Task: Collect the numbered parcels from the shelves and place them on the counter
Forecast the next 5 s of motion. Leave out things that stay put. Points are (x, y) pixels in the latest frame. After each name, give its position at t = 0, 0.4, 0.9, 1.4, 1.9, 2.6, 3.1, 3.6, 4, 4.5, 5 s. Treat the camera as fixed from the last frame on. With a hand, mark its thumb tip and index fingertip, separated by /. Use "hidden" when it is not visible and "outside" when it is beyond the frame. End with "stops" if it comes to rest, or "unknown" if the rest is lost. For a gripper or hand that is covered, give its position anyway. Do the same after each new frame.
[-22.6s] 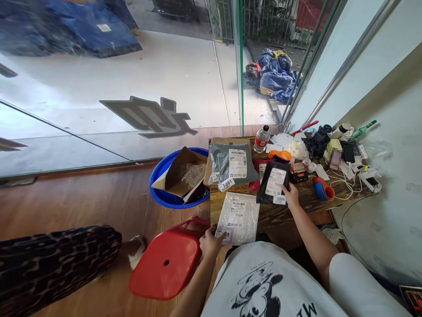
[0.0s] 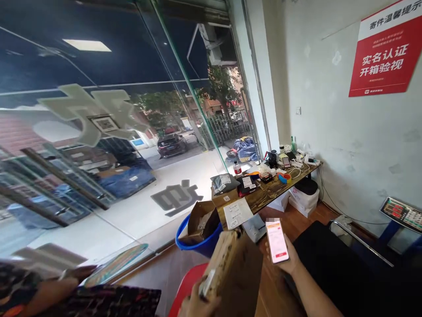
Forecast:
brown cardboard box labeled 5007: (232, 275) (246, 189) (254, 183) (252, 183) (248, 179) (245, 178) (245, 179) (246, 181) (251, 180) (249, 172) (246, 165)
smartphone with lit screen: (277, 240) (277, 201) (269, 187) (266, 166) (261, 165) (255, 166) (255, 166) (256, 166) (270, 157) (282, 165) (279, 166)
left hand: (217, 277)/(206, 265) (240, 190)/(231, 189) (253, 185)/(247, 179) (249, 190)/(246, 182) (248, 186)/(244, 183) (247, 184)/(245, 181) (247, 185)/(245, 181) (248, 189)/(246, 183) (251, 189)/(250, 177) unknown
right hand: (280, 233)/(270, 240) (283, 196)/(275, 198) (273, 183)/(272, 184) (268, 162)/(268, 164) (262, 161)/(261, 164) (256, 163)/(255, 164) (257, 164)/(256, 165) (257, 164)/(257, 163) (272, 155)/(272, 155) (283, 162)/(283, 163) (281, 164)/(280, 166)

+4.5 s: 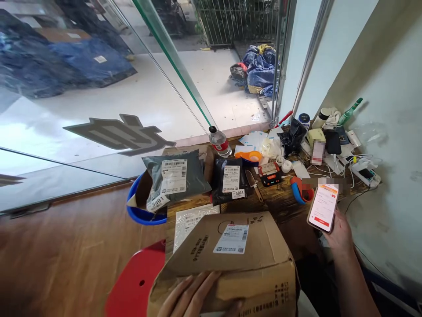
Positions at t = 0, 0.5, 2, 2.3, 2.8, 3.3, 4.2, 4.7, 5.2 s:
brown cardboard box labeled 5007: (228, 249) (221, 246) (244, 211) (244, 210) (242, 209) (244, 213) stops
smartphone with lit screen: (324, 206) (316, 205) (283, 220) (282, 221) (279, 223) (267, 235) (263, 237) (261, 236) (249, 247)
right hand: (332, 207)/(327, 199) (325, 207)/(317, 202) (290, 224)/(285, 212) (283, 240)/(281, 212) (277, 250)/(277, 211) (275, 227)/(268, 223) (267, 218)/(260, 218) (268, 217)/(260, 222) (255, 246)/(251, 233)

